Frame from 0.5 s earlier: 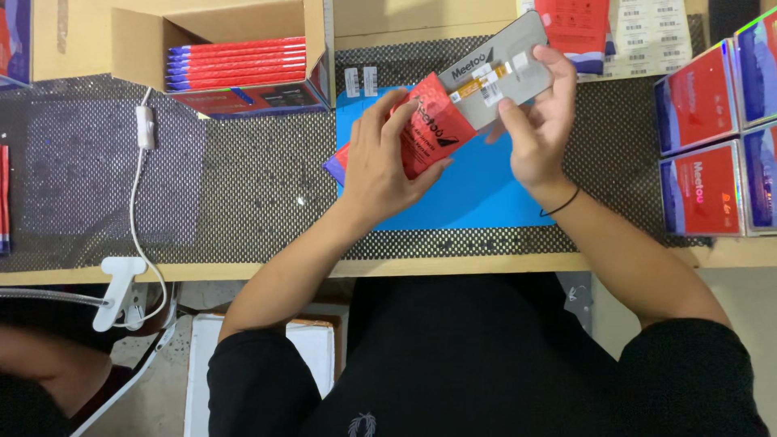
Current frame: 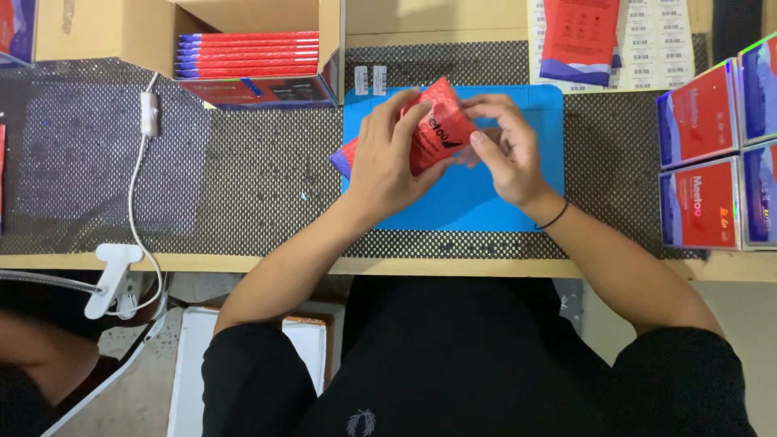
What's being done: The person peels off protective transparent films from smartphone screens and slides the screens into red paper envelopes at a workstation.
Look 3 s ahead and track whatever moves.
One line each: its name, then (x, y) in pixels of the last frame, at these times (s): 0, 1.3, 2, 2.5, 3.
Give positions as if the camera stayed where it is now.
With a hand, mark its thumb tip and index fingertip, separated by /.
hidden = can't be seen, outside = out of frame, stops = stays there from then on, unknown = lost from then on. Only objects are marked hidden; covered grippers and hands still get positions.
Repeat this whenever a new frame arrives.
red paper envelope: (408, 134) (221, 14) (269, 31) (255, 27) (255, 27)
left hand: (451, 154)/(428, 103) (199, 32)/(206, 13) outside/(295, 5) (470, 134)/(460, 139) (469, 136)/(458, 142)
right hand: (476, 133)/(465, 113) (487, 130)/(487, 115) (475, 131)/(471, 123) (472, 136)/(466, 137) (471, 145)/(465, 145)

